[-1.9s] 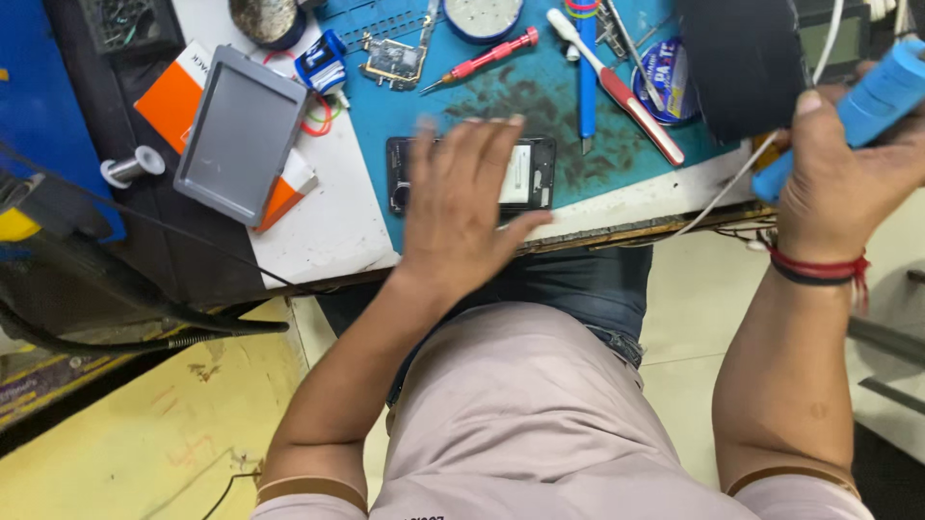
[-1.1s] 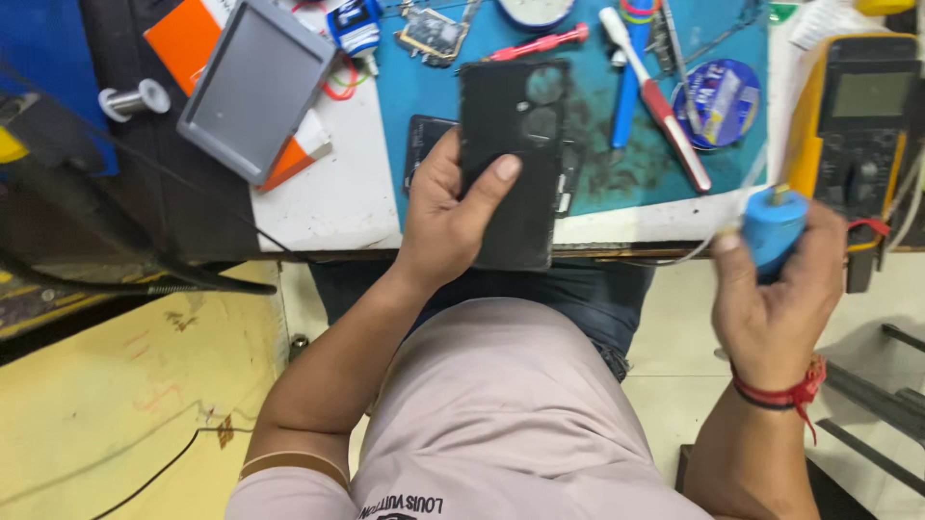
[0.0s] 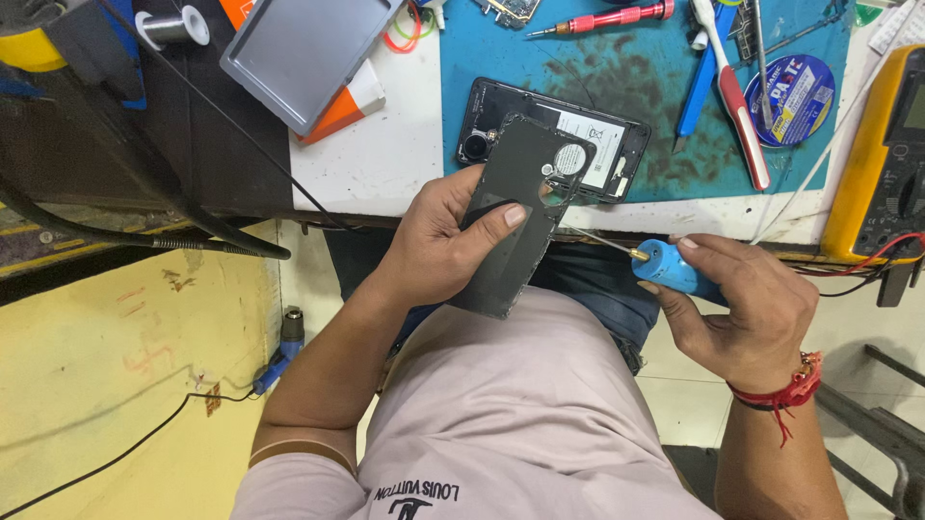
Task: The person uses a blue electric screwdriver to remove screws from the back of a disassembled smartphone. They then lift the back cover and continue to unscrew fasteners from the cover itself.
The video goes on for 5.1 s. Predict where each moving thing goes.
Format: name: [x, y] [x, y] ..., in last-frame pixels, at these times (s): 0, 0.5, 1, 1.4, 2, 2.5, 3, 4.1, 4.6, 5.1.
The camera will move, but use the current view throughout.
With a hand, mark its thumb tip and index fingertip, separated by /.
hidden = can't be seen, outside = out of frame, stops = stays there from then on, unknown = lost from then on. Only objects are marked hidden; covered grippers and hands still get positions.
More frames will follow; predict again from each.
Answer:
black phone back cover: [519, 217] [520, 218] [509, 212] [508, 206] [503, 183] [496, 176] [493, 168] [467, 155] [466, 155] [502, 167]
blue electric screwdriver: [679, 272] [668, 272] [664, 275] [652, 278] [642, 272] [632, 274] [625, 278] [630, 274] [630, 276] [597, 285]
left hand: [519, 212]/[538, 195] [522, 213]/[538, 200] [508, 206]/[525, 195] [507, 200]/[524, 190] [504, 177]/[520, 159] [497, 166]/[514, 145] [491, 156]/[506, 144] [465, 140]/[499, 119] [473, 154]/[492, 115] [522, 177]/[538, 145]
right hand: [654, 278]/[687, 248] [640, 283]/[683, 247] [643, 279]/[669, 249] [631, 286]/[660, 255] [618, 282]/[648, 248] [604, 284]/[633, 249] [599, 287]/[628, 253] [607, 284]/[639, 254] [612, 287]/[642, 256] [593, 303]/[596, 251]

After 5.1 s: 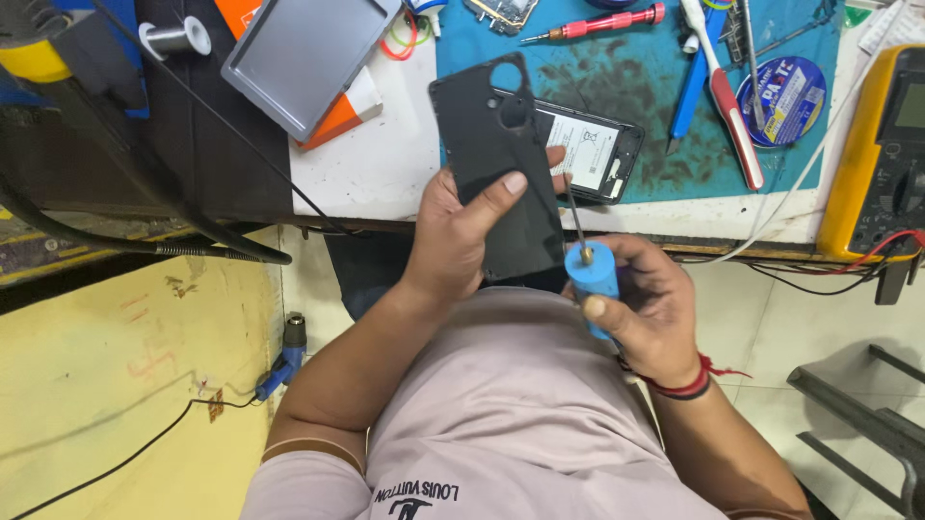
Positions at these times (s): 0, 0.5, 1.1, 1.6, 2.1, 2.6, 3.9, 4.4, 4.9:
black phone back cover: [500, 168] [532, 209] [534, 148] [467, 113] [491, 122] [493, 122] [568, 191] [569, 183] [519, 115]
blue electric screwdriver: [596, 285] [596, 262] [647, 252] [633, 273] [649, 270] [659, 270] [653, 272] [655, 275] [657, 265]
left hand: [520, 178]/[535, 146] [545, 225]/[560, 223] [551, 238]/[558, 242] [510, 199]/[519, 199] [512, 214]/[516, 213] [514, 214]/[521, 214] [528, 268]/[518, 270] [530, 261]/[518, 263] [535, 198]/[540, 205]
right hand: [592, 302]/[594, 251] [577, 273]/[598, 222] [624, 254]/[661, 210] [605, 291]/[641, 249] [628, 276]/[663, 246] [637, 273]/[672, 247] [653, 279]/[662, 254] [651, 281]/[664, 257] [638, 268]/[670, 245]

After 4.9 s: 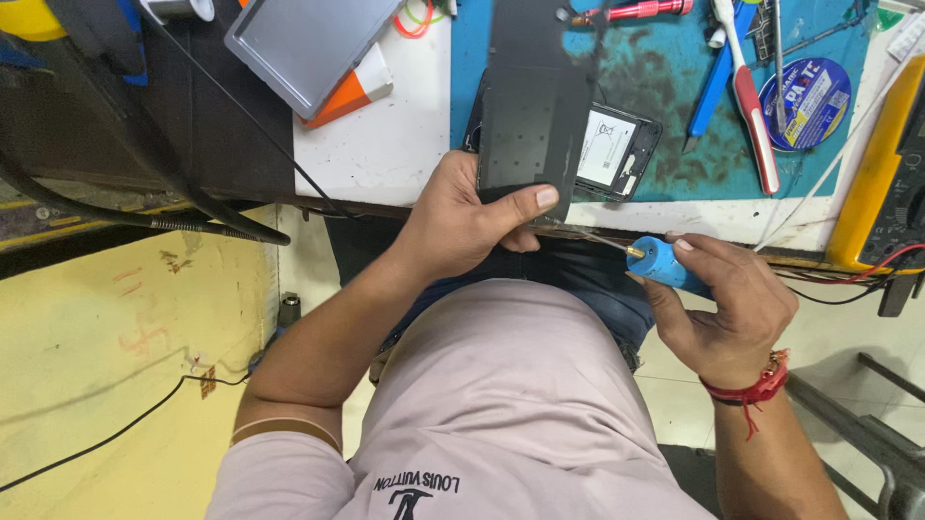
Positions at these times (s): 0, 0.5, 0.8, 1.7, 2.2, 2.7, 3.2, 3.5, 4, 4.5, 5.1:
black phone back cover: [536, 105] [493, 93] [483, 96] [465, 98] [457, 97] [457, 100] [461, 101] [456, 99] [466, 99] stops
blue electric screwdriver: [666, 267] [642, 254] [632, 255] [598, 269] [635, 251] [635, 250] [617, 259] [610, 262] [597, 272] [600, 265] [588, 275]
left hand: [548, 193]/[552, 200] [524, 149]/[578, 149] [521, 153]/[575, 126] [488, 150]/[548, 104] [489, 157]/[541, 103] [502, 160]/[552, 109] [500, 159]/[549, 110] [497, 159]/[548, 109] [495, 161]/[550, 111] stops
right hand: [646, 269]/[681, 247] [612, 260]/[657, 234] [602, 264]/[642, 236] [571, 281]/[604, 246] [604, 257]/[646, 233] [606, 254]/[652, 231] [590, 263]/[633, 238] [582, 269]/[625, 241] [570, 283]/[606, 252] [576, 276]/[612, 247] [561, 285]/[593, 253]

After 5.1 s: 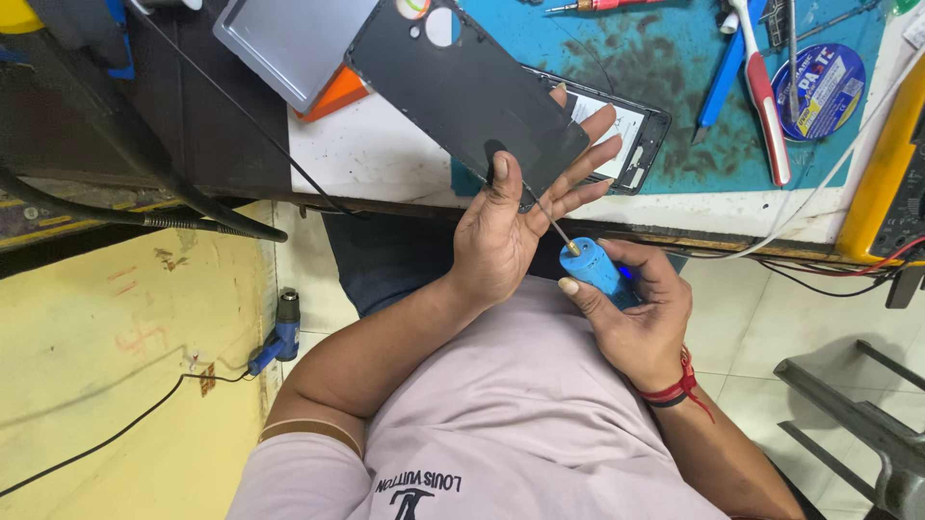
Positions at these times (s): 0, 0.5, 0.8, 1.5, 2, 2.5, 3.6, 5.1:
black phone back cover: [468, 91] [463, 91] [470, 110] [474, 109] [483, 109] [476, 108] [479, 128] [492, 117]
left hand: [496, 155]/[555, 99] [490, 161]/[553, 101] [517, 158]/[551, 169] [518, 152]/[568, 169] [520, 151]/[575, 162] [511, 155]/[550, 191] [529, 154]/[581, 167] [517, 141]/[588, 125]
right hand: [568, 282]/[601, 249] [567, 289]/[590, 253] [583, 281]/[610, 241] [583, 270]/[613, 237] [576, 276]/[601, 242] [577, 271]/[601, 238] [580, 267]/[596, 239] [574, 270]/[589, 239]

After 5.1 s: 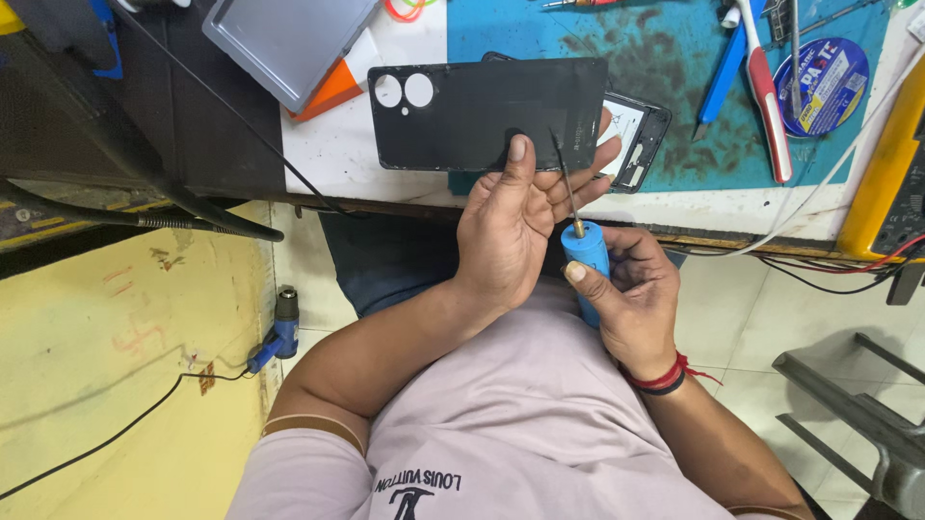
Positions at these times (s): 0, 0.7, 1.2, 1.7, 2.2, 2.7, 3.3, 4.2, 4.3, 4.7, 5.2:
black phone back cover: [488, 116] [559, 127] [576, 119] [572, 100] [571, 93] [571, 91] [573, 90] [578, 88] [578, 87] [573, 86] [578, 68]
blue electric screwdriver: [588, 264] [605, 260] [606, 260] [602, 262] [595, 261] [590, 263] [583, 264] [575, 270] [573, 271] [570, 271] [581, 263]
left hand: [514, 139]/[586, 123] [524, 165]/[561, 136] [524, 166]/[552, 153] [512, 159]/[541, 149] [506, 154]/[543, 142] [504, 150]/[543, 134] [503, 154]/[552, 137] [467, 150]/[559, 126] [468, 149]/[559, 126] [467, 148]/[558, 113] [497, 152]/[523, 123]
right hand: [572, 269]/[588, 237] [592, 261]/[609, 233] [592, 260]/[612, 233] [585, 264]/[605, 235] [578, 267]/[596, 236] [570, 271]/[589, 239] [564, 280]/[582, 244] [555, 287]/[571, 248] [553, 287]/[569, 249] [551, 288]/[567, 249] [562, 281]/[581, 245]

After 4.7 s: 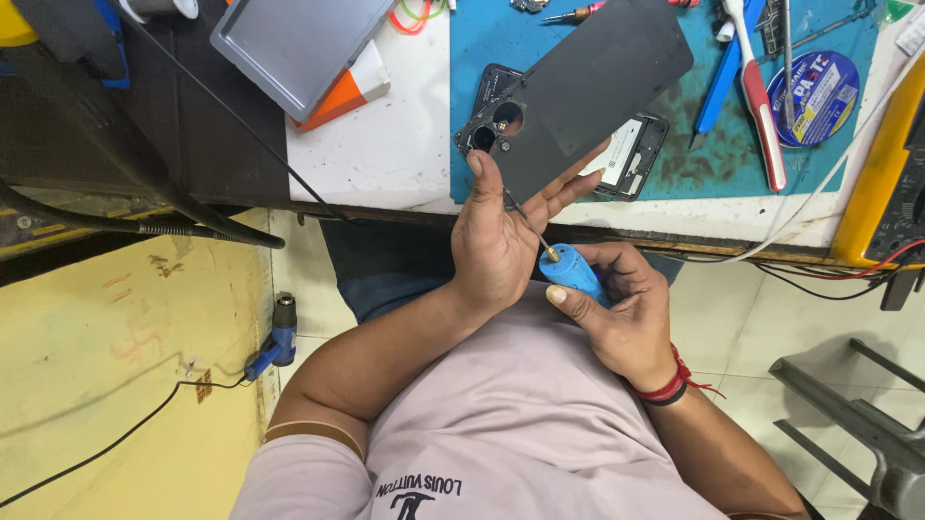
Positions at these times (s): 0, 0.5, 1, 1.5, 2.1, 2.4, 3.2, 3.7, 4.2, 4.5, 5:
black phone back cover: [577, 95] [581, 78] [497, 76] [524, 78] [529, 81] [531, 81] [548, 81] [542, 85] [497, 92] [486, 98] [480, 102]
blue electric screwdriver: [572, 276] [583, 269] [597, 264] [595, 262] [587, 263] [584, 264] [581, 264] [579, 268] [587, 270] [582, 270] [578, 265]
left hand: [472, 156]/[561, 121] [501, 159]/[527, 131] [519, 186]/[520, 141] [512, 171]/[538, 161] [512, 167]/[553, 149] [506, 162]/[558, 143] [509, 154]/[583, 140] [494, 147]/[562, 150] [526, 143]/[564, 163] [520, 149]/[560, 148] [518, 158]/[556, 172]
right hand: [553, 293]/[569, 255] [564, 286]/[582, 250] [578, 278]/[599, 244] [577, 275]/[599, 243] [571, 276]/[589, 244] [568, 279]/[586, 243] [563, 282]/[579, 245] [561, 285]/[580, 248] [567, 286]/[591, 250] [565, 287]/[585, 250] [562, 282]/[581, 246]

